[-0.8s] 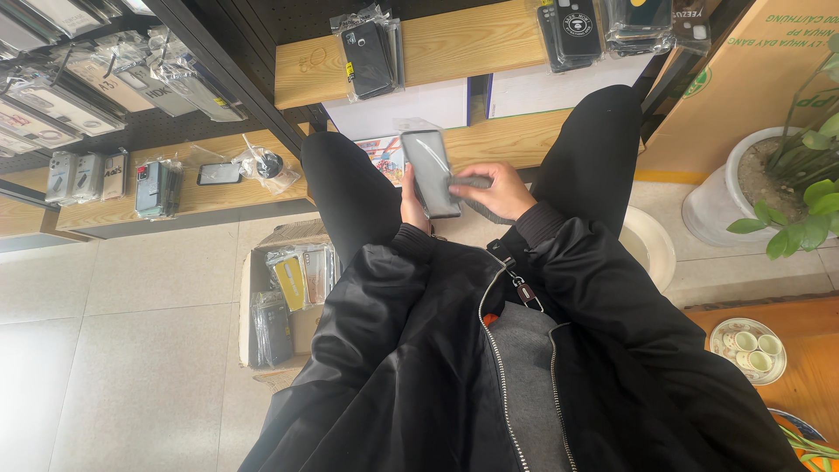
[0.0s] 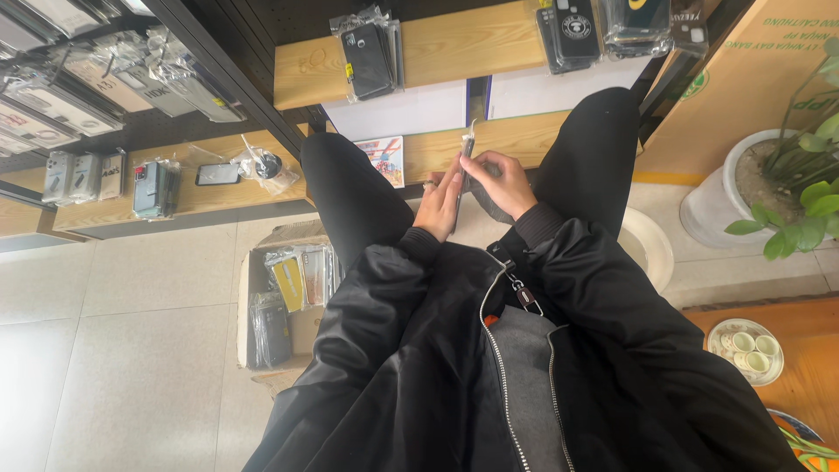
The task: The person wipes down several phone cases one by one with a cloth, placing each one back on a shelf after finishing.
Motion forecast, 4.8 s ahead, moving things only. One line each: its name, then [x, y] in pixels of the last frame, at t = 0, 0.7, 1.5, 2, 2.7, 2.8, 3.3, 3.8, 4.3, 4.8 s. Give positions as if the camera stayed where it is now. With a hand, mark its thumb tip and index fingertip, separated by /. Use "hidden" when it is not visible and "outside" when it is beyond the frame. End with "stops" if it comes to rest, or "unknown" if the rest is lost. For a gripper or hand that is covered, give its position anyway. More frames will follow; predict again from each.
brown phone case in plastic wrap: [463, 170] [429, 111] [358, 56] stops
gray cleaning cloth: [486, 194] [531, 136] [568, 87] [561, 94] [547, 114] [545, 122] hidden hidden hidden [484, 178]
black phone case with round white logo: [575, 26] [575, 26] [575, 26] [572, 20] [560, 23] [558, 24] [556, 29] [549, 31] [540, 7] [406, 141]
left hand: [459, 175]/[460, 155] [422, 137]/[411, 140] [348, 80]/[330, 72] [339, 97]/[323, 83] [373, 110]/[367, 85] [376, 110]/[371, 87] [411, 118]/[408, 93] [430, 122]/[429, 97] [441, 118]/[457, 122] [425, 156]/[418, 149]
right hand: [461, 162]/[465, 170] [527, 100]/[528, 95] [578, 51]/[589, 65] [559, 51]/[563, 37] [547, 73]/[562, 35] [539, 83]/[561, 37] [540, 79]/[558, 44] [534, 73]/[542, 66] [535, 56]/[541, 40] [480, 148]/[492, 128]

